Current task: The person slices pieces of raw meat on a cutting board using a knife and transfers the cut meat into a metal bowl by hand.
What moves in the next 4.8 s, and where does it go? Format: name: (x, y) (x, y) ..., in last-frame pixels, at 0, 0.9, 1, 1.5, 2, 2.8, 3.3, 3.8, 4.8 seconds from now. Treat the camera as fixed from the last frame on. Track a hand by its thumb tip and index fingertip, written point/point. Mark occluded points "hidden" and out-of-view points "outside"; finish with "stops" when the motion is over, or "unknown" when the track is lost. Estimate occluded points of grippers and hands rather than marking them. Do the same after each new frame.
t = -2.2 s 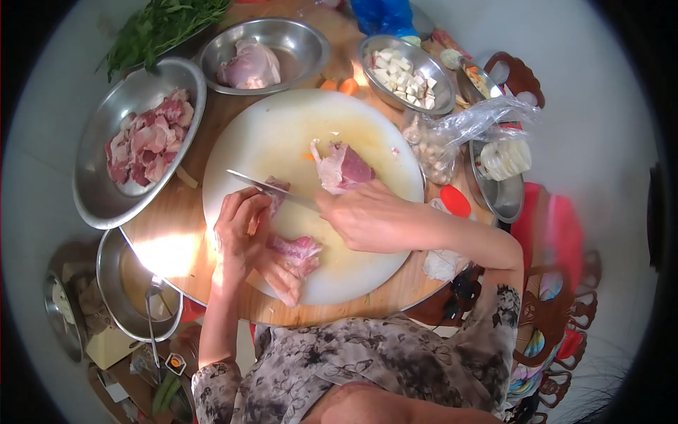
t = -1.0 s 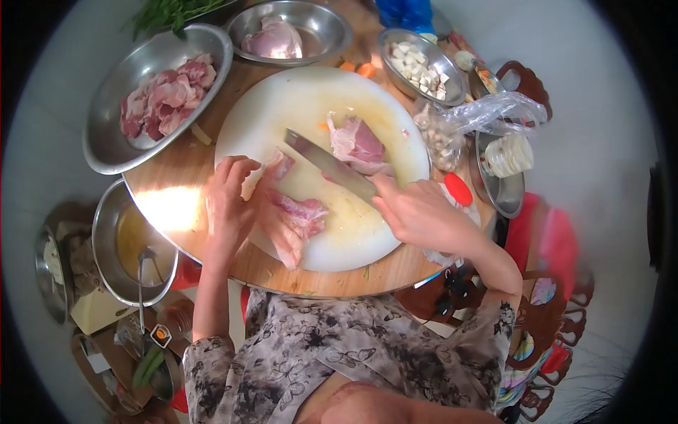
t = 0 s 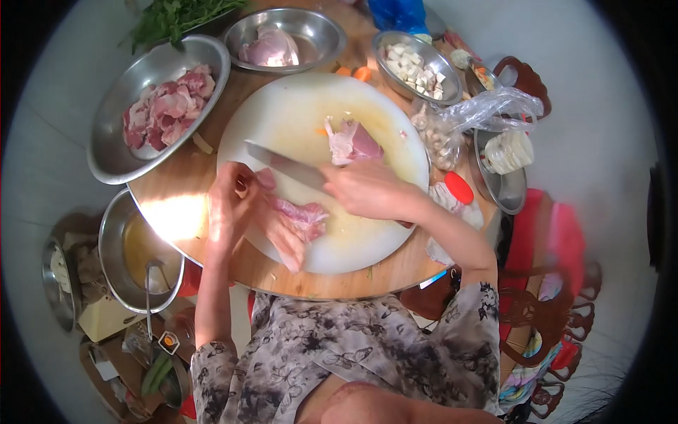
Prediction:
cleaver with red handle: (295, 170) (401, 167) (400, 168) (400, 168) (399, 167) (343, 217) (334, 208) (314, 191) (354, 195)
small strip of raw meat: (262, 181) (287, 140) (223, 87) hidden hidden hidden hidden hidden hidden
raw meat piece with long skin flap: (293, 228) (293, 228) (293, 228) (293, 228) (300, 192) (316, 206) (314, 195) (317, 198) (299, 220)
left hand: (251, 182)/(251, 176) (293, 142)/(287, 137) (226, 88)/(223, 84) (244, 254)/(279, 207) (295, 201)/(304, 174) (302, 224)/(295, 207) (307, 214)/(307, 199) (299, 212)/(306, 200) (282, 217)/(278, 202)
right hand: (343, 193)/(336, 183) (402, 203)/(400, 208) (398, 204)/(399, 208) (399, 206)/(405, 207) (396, 206)/(403, 204) (381, 252)/(387, 243) (387, 244)/(381, 231) (360, 226)/(356, 215) (386, 227)/(394, 220)

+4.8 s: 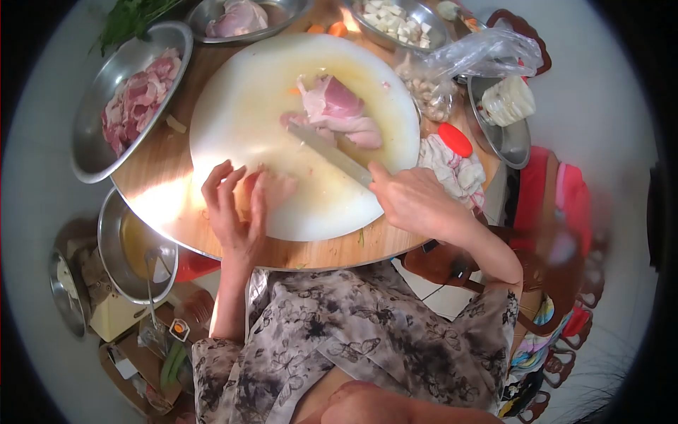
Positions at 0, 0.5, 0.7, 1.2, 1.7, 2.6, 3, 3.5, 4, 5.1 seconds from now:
cleaver with red handle: (335, 157) (296, 204) (279, 193) (291, 196) (266, 187) (413, 146) (419, 146) (451, 146) (449, 147) (426, 147)
raw meat piece with long skin flap: (267, 192) (268, 187) (268, 183) (269, 188) (259, 184) (299, 168) (113, 106) hidden hidden hidden
large raw meat chunk with skin: (337, 107) (337, 107) (337, 107) (337, 107) (337, 107) (337, 107) (337, 107) (337, 107) (319, 81) (306, 158)
left hand: (257, 191)/(249, 175) (266, 206)/(262, 194) (268, 205)/(261, 191) (264, 207)/(258, 196) (247, 204)/(240, 199) (312, 172)/(317, 152) (107, 114)/(99, 106) (306, 134)/(334, 101) (316, 57)/(327, 56) (312, 195)/(317, 154)
right hand: (375, 190)/(384, 182) (361, 241)/(355, 227) (343, 233)/(332, 212) (359, 233)/(345, 210) (331, 212)/(303, 185) (413, 180)/(407, 177) (418, 182)/(412, 179) (438, 180)/(435, 171) (437, 182)/(434, 170) (422, 178)/(416, 169)

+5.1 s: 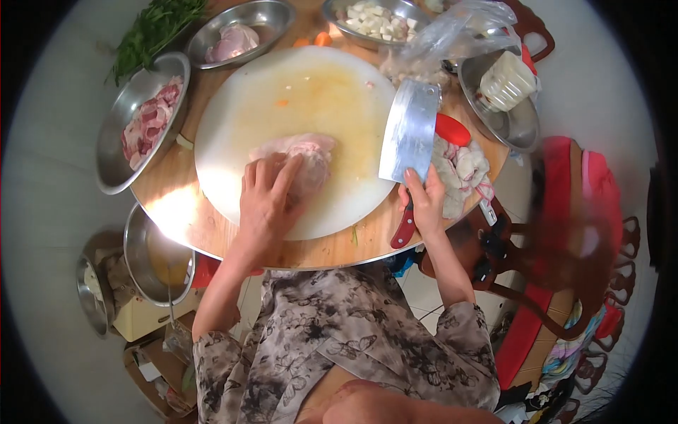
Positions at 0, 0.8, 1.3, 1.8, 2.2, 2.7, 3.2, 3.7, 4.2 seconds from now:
cleaver with red handle: (410, 138) (295, 187) (256, 180) (293, 174) (292, 168) (240, 162) (253, 156) (285, 166) (313, 98)
large raw meat chunk with skin: (298, 162) (286, 166) (283, 161) (288, 159) (288, 158) (274, 150) (275, 151) (294, 148) (306, 94)
small dark raw meat slice: hidden hidden hidden hidden hidden hidden hidden (288, 192) (246, 161)
left hand: (300, 194)/(296, 155) (282, 205)/(278, 193) (284, 201)/(279, 187) (293, 199)/(290, 185) (286, 190)/(279, 174) (287, 184)/(281, 165) (290, 189)/(289, 170) (286, 203)/(277, 181) (257, 167)/(241, 160)
right hand: (409, 169)/(404, 162) (368, 194)/(364, 182) (324, 175)/(312, 164) (367, 176)/(354, 164) (368, 169)/(357, 158) (297, 165)/(287, 149) (316, 161)/(308, 147) (359, 174)/(348, 161) (358, 121)/(356, 109)

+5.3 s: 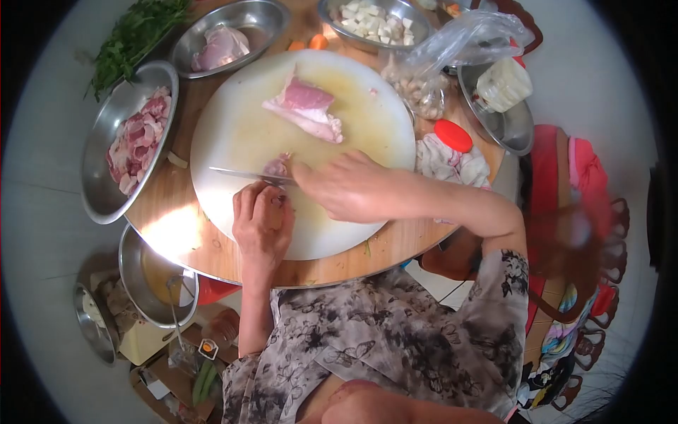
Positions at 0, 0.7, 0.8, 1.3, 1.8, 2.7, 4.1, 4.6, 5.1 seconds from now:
cleaver with red handle: (260, 176) (302, 183) (303, 186) (288, 192) (237, 195) (397, 134) (354, 147) (338, 188) (321, 187)
large raw meat chunk with skin: (305, 108) (305, 108) (305, 108) (305, 108) (305, 108) (305, 108) (289, 186) (298, 184) (308, 181)
small dark raw meat slice: (276, 182) (252, 192) (250, 194) (251, 198) (249, 212) hidden hidden hidden hidden
left hand: (283, 203)/(277, 190) (239, 206)/(236, 201) (233, 211)/(228, 198) (254, 208)/(245, 195) (250, 223)/(239, 216) (114, 95)/(105, 86) (278, 204)/(256, 178) (290, 202)/(289, 185) (307, 201)/(307, 188)
right hand: (332, 190)/(318, 176) (379, 195)/(366, 188) (374, 194)/(359, 185) (341, 207)/(348, 196) (299, 208)/(292, 194) (401, 172)/(409, 169) (385, 190)/(397, 190) (385, 232)/(386, 213) (379, 245)/(371, 222)

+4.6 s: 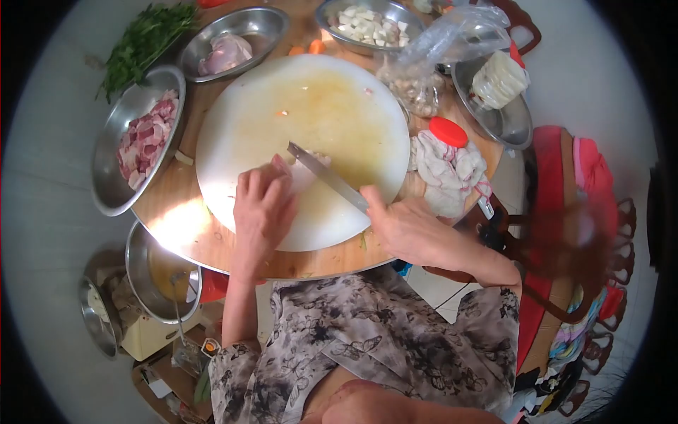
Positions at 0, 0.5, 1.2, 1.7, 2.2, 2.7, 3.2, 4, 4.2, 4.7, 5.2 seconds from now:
cleaver with red handle: (332, 179) (314, 178) (315, 180) (299, 168) (272, 150) (239, 142) (322, 169) (294, 167) (287, 162) (285, 164) (237, 151)
large raw meat chunk with skin: (293, 175) (303, 175) (296, 172) (294, 172) (279, 160) (263, 161) (276, 173) (279, 169) (277, 173) (279, 176) (279, 181)
left hand: (287, 193)/(285, 176) (304, 193)/(303, 180) (296, 192)/(300, 184) (296, 194)/(301, 185) (291, 187)/(293, 182) (285, 185)/(286, 179) (280, 198)/(282, 192) (278, 193)/(275, 180) (276, 198)/(271, 186) (276, 194)/(272, 183) (280, 196)/(282, 183)
right hand: (378, 222)/(378, 203) (371, 233)/(362, 211) (372, 224)/(361, 199) (351, 205)/(344, 185) (324, 181)/(317, 165) (282, 165)/(277, 147) (389, 192)/(374, 178) (358, 186)/(343, 170) (355, 184)/(337, 171) (362, 189)/(341, 169) (296, 174)/(282, 155)

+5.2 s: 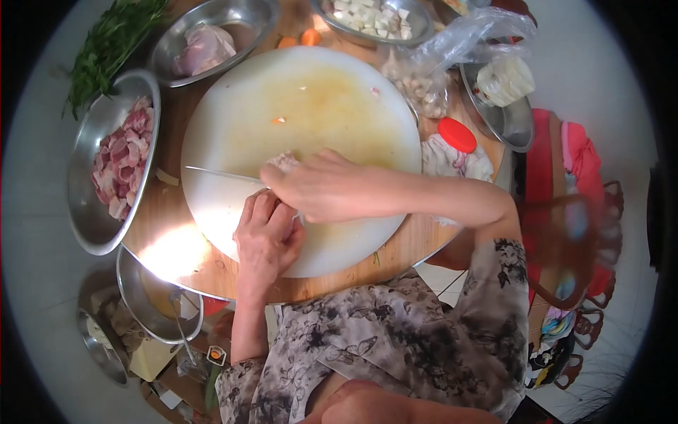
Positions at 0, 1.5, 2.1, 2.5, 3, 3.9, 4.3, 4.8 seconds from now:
cleaver with red handle: (233, 176) (321, 202) (312, 191) (251, 174) (330, 202) (317, 197) (272, 184) (323, 187)
large raw meat chunk with skin: (284, 204) (301, 205) (306, 205) (302, 214) (311, 207) (304, 208) (293, 208) (307, 187)
left hand: (289, 222)/(290, 210) (291, 212)/(288, 198) (289, 215)/(286, 196) (289, 217)/(288, 194) (300, 228)/(297, 206) (282, 217)/(279, 200) (287, 224)/(283, 203) (314, 213)/(316, 200)
right hand: (306, 198)/(288, 178) (400, 226)/(388, 212) (396, 213)/(371, 195) (315, 191)/(303, 177) (392, 224)/(387, 212) (400, 216)/(381, 203) (349, 203)/(326, 186) (394, 215)/(379, 198)

